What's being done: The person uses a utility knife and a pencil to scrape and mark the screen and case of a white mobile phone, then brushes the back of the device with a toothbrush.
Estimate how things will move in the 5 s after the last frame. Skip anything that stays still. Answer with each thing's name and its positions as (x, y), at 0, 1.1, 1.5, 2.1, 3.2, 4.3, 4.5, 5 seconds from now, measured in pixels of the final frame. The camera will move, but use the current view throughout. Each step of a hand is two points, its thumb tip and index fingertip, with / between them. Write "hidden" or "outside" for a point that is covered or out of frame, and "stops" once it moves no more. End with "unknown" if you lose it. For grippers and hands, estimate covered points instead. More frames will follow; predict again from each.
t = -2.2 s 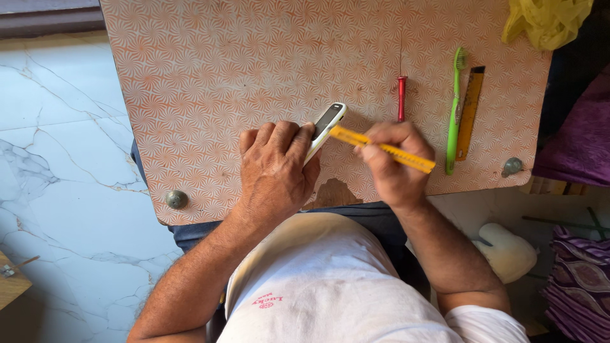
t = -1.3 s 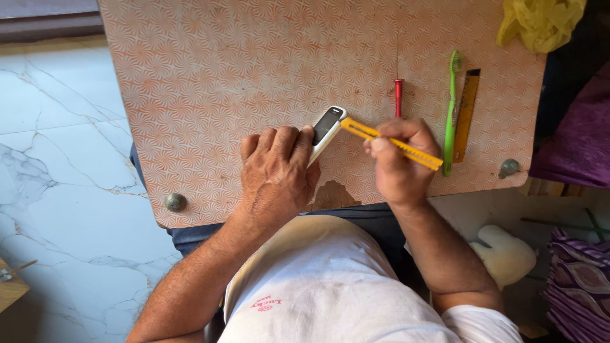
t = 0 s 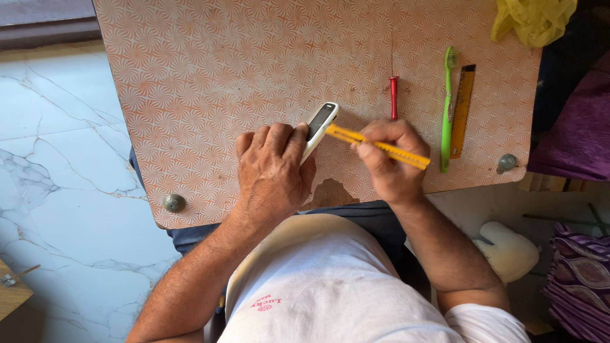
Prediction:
yellow utility knife: (377, 147) (372, 158) (368, 161) (374, 152) (376, 143) (373, 155) (372, 157) (376, 151)
right hand: (364, 145)/(371, 138) (356, 151)/(368, 149) (355, 158)/(364, 154) (358, 147)/(368, 145) (362, 143)/(368, 133) (358, 148)/(368, 144) (356, 149)/(369, 144) (363, 145)/(370, 141)

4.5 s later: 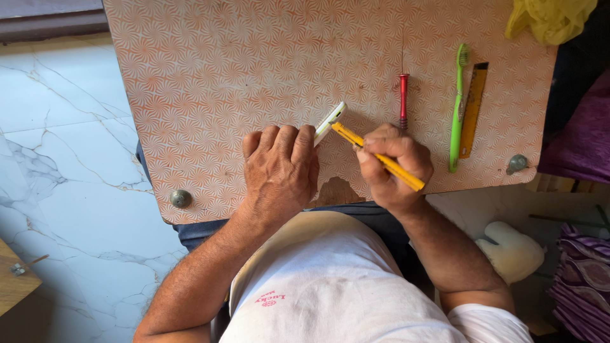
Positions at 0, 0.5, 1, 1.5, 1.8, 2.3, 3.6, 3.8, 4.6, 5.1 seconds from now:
yellow utility knife: (377, 156) (382, 150) (380, 143) (375, 148) (376, 148) (373, 152) (376, 146) stops
right hand: (362, 148)/(375, 144) (369, 144)/(376, 140) (365, 143)/(373, 135) (361, 141)/(371, 137) (362, 142)/(371, 136) (359, 147)/(369, 143) (362, 142)/(369, 136) stops

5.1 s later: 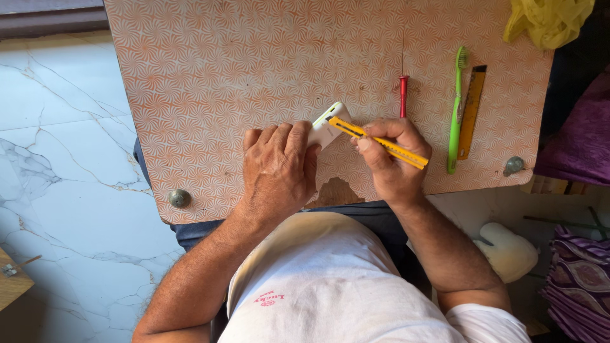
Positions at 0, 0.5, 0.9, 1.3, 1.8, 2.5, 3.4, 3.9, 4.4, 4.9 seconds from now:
yellow utility knife: (377, 143) (376, 144) (376, 142) (385, 137) (378, 143) (375, 147) (377, 144) (387, 156) (369, 150) (359, 147)
right hand: (364, 141)/(370, 132) (363, 143)/(368, 134) (365, 141)/(369, 133) (372, 135)/(379, 128) (366, 142)/(369, 134) (362, 145)/(369, 138) (364, 141)/(370, 134) (374, 147)/(386, 140) (359, 146)/(366, 138) (352, 143)/(356, 136)

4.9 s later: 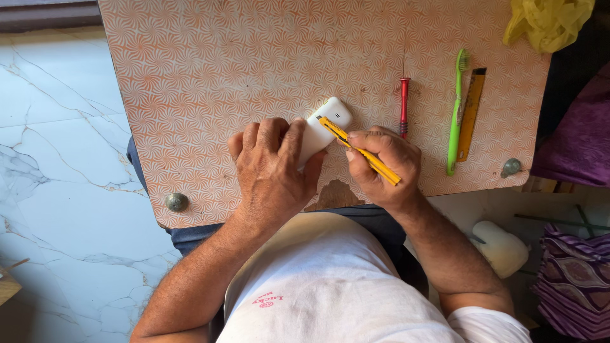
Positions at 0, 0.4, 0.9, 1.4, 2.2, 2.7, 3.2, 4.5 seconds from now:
yellow utility knife: (359, 150) (357, 154) (362, 146) (367, 144) (372, 137) stops
right hand: (352, 146)/(356, 139) (351, 150)/(354, 142) (353, 142)/(357, 134) (358, 142)/(362, 132) (368, 138)/(366, 128) (367, 137)/(364, 129) stops

